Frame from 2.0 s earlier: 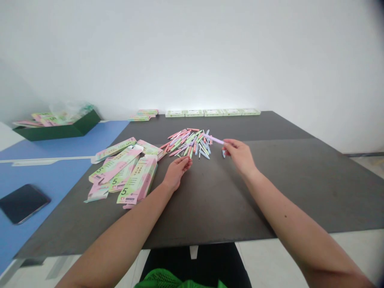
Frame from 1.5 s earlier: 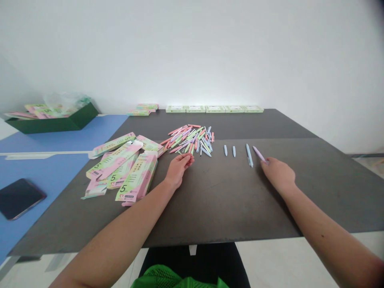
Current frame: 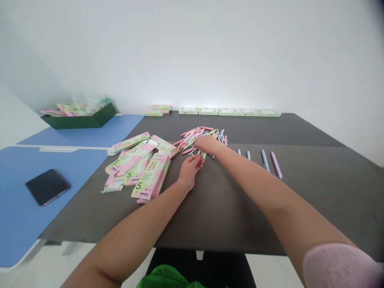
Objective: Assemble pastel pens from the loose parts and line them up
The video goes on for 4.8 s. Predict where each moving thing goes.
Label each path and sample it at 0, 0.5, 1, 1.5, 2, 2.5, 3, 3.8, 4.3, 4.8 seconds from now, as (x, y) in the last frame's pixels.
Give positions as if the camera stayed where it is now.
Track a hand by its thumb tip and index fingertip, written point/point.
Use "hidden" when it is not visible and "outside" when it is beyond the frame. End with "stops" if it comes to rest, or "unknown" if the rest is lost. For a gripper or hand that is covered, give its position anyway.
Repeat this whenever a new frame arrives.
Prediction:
purple pen tip with white refill: hidden hidden (210, 139) (206, 146) (198, 144) (199, 144) (200, 145) (201, 145) (203, 145) (222, 158)
purple pen barrel: hidden hidden hidden hidden hidden hidden (217, 135) (252, 159) (255, 158) (232, 163)
left hand: (201, 158)/(202, 158) (202, 158)/(202, 158) (202, 156)/(203, 153) (205, 156)/(207, 156) (200, 154)/(202, 155) (201, 154)/(202, 155) (201, 154)/(202, 155) (203, 155)/(203, 156) (204, 156)/(204, 156) (222, 170)/(219, 165)
right hand: (199, 146)/(198, 148) (196, 144)/(195, 145) (209, 140)/(209, 143) (214, 144)/(211, 146) (211, 138)/(210, 139) (207, 139)/(207, 141) (212, 131)/(213, 135) (250, 158)/(250, 161) (253, 158)/(253, 161) (233, 163)/(232, 163)

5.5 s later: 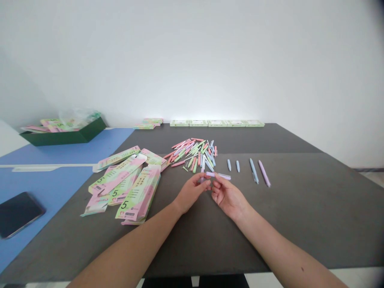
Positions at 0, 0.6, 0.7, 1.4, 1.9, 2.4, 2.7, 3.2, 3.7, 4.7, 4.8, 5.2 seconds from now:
purple pen tip with white refill: (203, 168) (199, 164) (199, 164) (196, 164) stops
purple pen barrel: (218, 175) (214, 178) (214, 178) (210, 176) stops
left hand: (211, 183)/(212, 177) (207, 178)/(209, 177) (207, 178)/(209, 176) (204, 174)/(204, 176) stops
right hand: (215, 175)/(215, 176) (210, 179)/(209, 176) (211, 180)/(209, 178) (233, 167)/(228, 171) (232, 161)/(230, 164) (199, 149)/(196, 146) (192, 157)/(187, 155) (206, 149)/(203, 148) (216, 157)/(211, 155) (224, 143)/(221, 138) (218, 144)/(214, 140) (201, 164)/(199, 160)

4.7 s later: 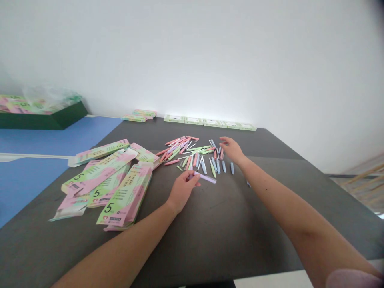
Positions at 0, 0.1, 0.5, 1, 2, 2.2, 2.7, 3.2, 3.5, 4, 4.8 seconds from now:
green pen barrel: hidden hidden hidden hidden hidden hidden hidden hidden (206, 158) (222, 183) (224, 184)
small green pen plunger: hidden hidden hidden hidden hidden hidden hidden hidden (197, 160) (214, 187) (216, 190)
left hand: (200, 176)/(200, 178) (200, 176)/(200, 177) (201, 176)/(200, 178) (200, 176)/(200, 178) (200, 176)/(199, 180) (200, 176)/(199, 180) (200, 176)/(200, 179) (198, 174)/(199, 177) (196, 173)/(198, 173) stops
right hand: (221, 144)/(218, 139) (215, 144)/(211, 140) (197, 163)/(194, 160) (196, 154)/(192, 152) (183, 158)/(179, 157) (179, 158)/(178, 160) (180, 163)/(179, 164) (184, 154)/(183, 153) (204, 159)/(202, 159) (220, 186)/(219, 185) (225, 184)/(222, 184)

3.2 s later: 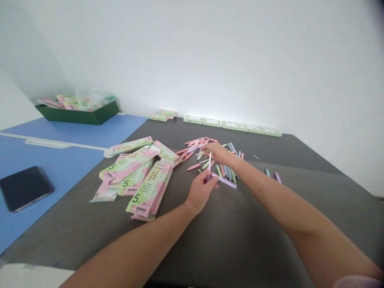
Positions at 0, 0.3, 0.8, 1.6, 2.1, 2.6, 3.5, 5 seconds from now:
purple pen tip with white refill: (209, 165) (208, 163) (206, 163) (207, 163) (206, 163) (205, 162) (220, 177) (237, 184)
purple pen barrel: (224, 181) (224, 178) (221, 177) (221, 177) (220, 177) (220, 176) (219, 179) (242, 204)
small purple pen plunger: hidden hidden hidden (225, 194) (225, 194) (227, 191) (245, 183) (241, 185)
green pen barrel: hidden (228, 162) (244, 190) (246, 191) (263, 191) stops
small green pen plunger: hidden (218, 162) (235, 192) (237, 195) stops
left hand: (219, 177)/(219, 180) (216, 175)/(217, 176) (214, 174)/(214, 175) (215, 174)/(214, 175) (214, 173)/(213, 175) (213, 172)/(212, 173) (214, 175)/(221, 176) (241, 207)/(245, 205)
right hand: (203, 154)/(202, 154) (224, 162)/(222, 162) (239, 191)/(237, 191) (245, 191)/(241, 189) (224, 199)/(230, 198) (231, 192)/(233, 196) (244, 189)/(245, 187) (242, 189)/(239, 186)

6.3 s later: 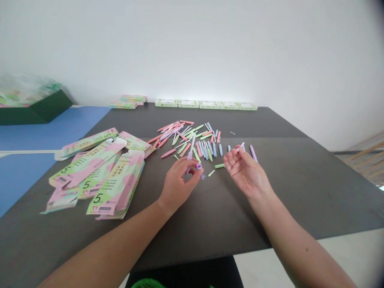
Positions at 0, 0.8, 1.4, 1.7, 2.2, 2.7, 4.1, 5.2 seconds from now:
purple pen tip with white refill: (191, 150) (204, 154) (205, 156) (206, 157) (204, 155) (186, 155) (191, 151) (190, 166)
purple pen barrel: (200, 169) (207, 175) (206, 179) (206, 179) (207, 176) (198, 170) (220, 156) (213, 167)
small purple pen plunger: (241, 146) (223, 164) (210, 173) (210, 175) hidden hidden hidden hidden
left hand: (201, 171)/(201, 168) (207, 179)/(208, 176) (207, 180)/(207, 178) (207, 182)/(208, 180) (206, 180)/(208, 176) (195, 167)/(196, 165) (187, 158)/(193, 154) (190, 169)/(197, 161)
right hand: (239, 147)/(238, 147) (221, 166)/(219, 167) (210, 176)/(209, 177) (211, 177)/(209, 177) (209, 178)/(208, 176) (203, 181)/(199, 172) (221, 161)/(216, 161) (217, 169)/(212, 168)

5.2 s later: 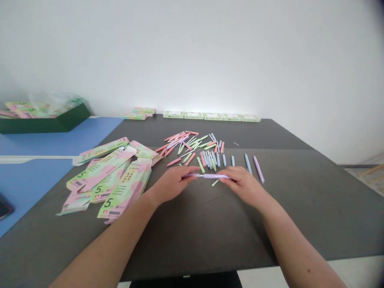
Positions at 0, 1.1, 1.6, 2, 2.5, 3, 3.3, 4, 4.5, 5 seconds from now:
purple pen tip with white refill: (195, 175) (187, 170) (183, 166) (183, 171) (178, 167) (194, 177) (177, 164) (177, 166) (179, 166) (181, 168)
purple pen barrel: (217, 177) (217, 174) (218, 174) (216, 186) (216, 178) (203, 173) (191, 162) (191, 164) (194, 165) (195, 168)
small purple pen plunger: hidden hidden hidden hidden (186, 188) (186, 188) (186, 188) (191, 188) (235, 140) hidden
left hand: (195, 177)/(201, 171) (193, 171)/(193, 169) (186, 163)/(191, 164) (184, 165)/(186, 168) (180, 161)/(182, 165) (201, 171)/(203, 179) (182, 157)/(184, 162) (182, 158)/(185, 163) (185, 159)/(187, 164) (187, 161)/(189, 165)
right hand: (221, 179)/(216, 177) (219, 178)/(215, 178) (220, 176)/(215, 176) (218, 188)/(213, 187) (217, 180)/(213, 176) (208, 178)/(206, 178) (202, 177)/(200, 179) (195, 188)/(196, 190) (234, 142)/(234, 146) unknown

